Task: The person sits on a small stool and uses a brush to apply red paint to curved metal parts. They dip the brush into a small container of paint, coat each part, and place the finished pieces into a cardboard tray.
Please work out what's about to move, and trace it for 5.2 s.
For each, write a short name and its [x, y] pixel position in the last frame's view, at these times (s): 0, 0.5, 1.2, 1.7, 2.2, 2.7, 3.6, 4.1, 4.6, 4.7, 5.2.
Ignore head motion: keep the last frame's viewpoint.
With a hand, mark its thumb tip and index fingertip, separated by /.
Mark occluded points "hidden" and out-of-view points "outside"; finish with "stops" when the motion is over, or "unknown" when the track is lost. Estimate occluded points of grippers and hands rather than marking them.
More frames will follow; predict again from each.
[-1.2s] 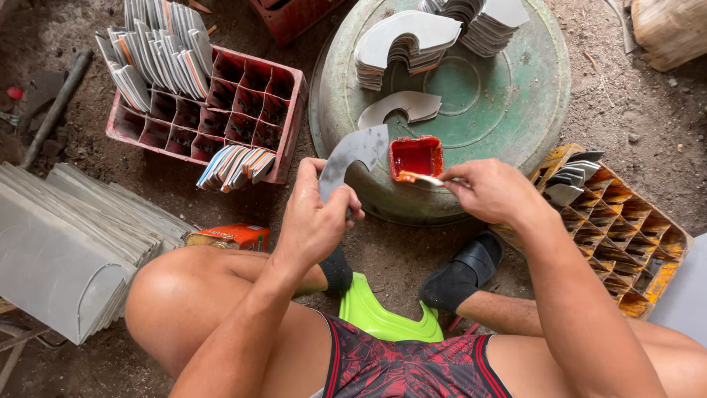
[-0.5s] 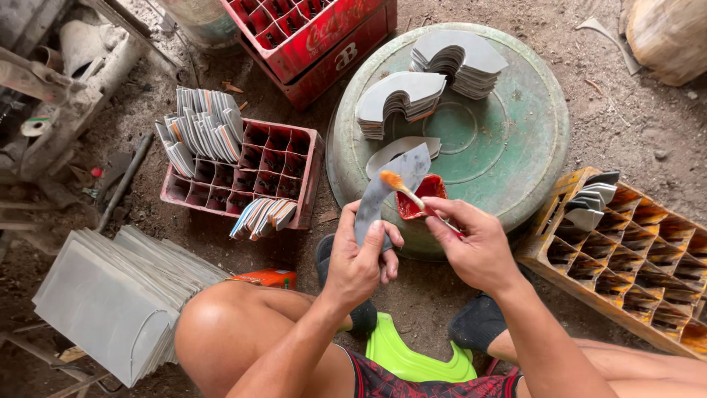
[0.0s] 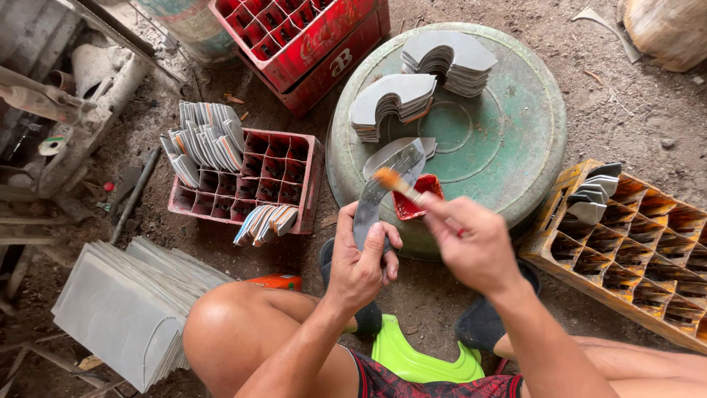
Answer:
curved gray metal piece: [380, 185] [385, 180] [376, 175] [375, 175] [381, 178] [383, 189] [370, 181] [361, 178] [407, 192] stops
small red-handled paintbrush: [421, 201] [456, 167] [424, 206] [450, 174] [436, 179] [395, 234] [452, 170] [419, 195] [484, 170] [470, 169] [480, 158]
left hand: [378, 225]/[374, 208] [375, 229]/[374, 213] [367, 221]/[365, 206] [369, 223]/[366, 221] [369, 222]/[367, 217] [321, 232]/[368, 221] [320, 227]/[356, 220] [317, 216]/[350, 217] [381, 240]/[372, 210] [382, 241]/[375, 211] [383, 241]/[377, 207]
right hand: [428, 218]/[424, 195] [459, 190]/[461, 166] [440, 226]/[431, 205] [457, 194]/[455, 171] [445, 200]/[445, 178] [418, 249]/[401, 229] [452, 188]/[454, 165] [433, 215]/[428, 191] [496, 189]/[488, 167] [491, 186]/[479, 165] [497, 180]/[480, 160]

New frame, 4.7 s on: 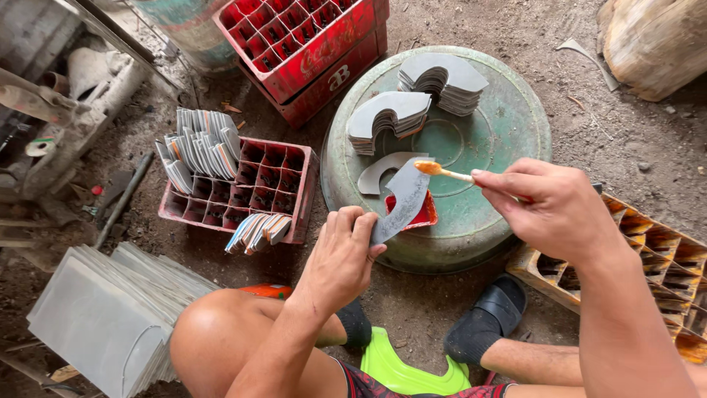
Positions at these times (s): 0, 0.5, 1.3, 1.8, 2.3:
small red-handled paintbrush: [468, 178] [478, 169] [444, 217] [435, 188] [441, 181]
right hand: [488, 195]/[478, 175] [493, 190]/[477, 171] [466, 233]/[442, 214] [453, 210]/[438, 188] [457, 202]/[447, 179]

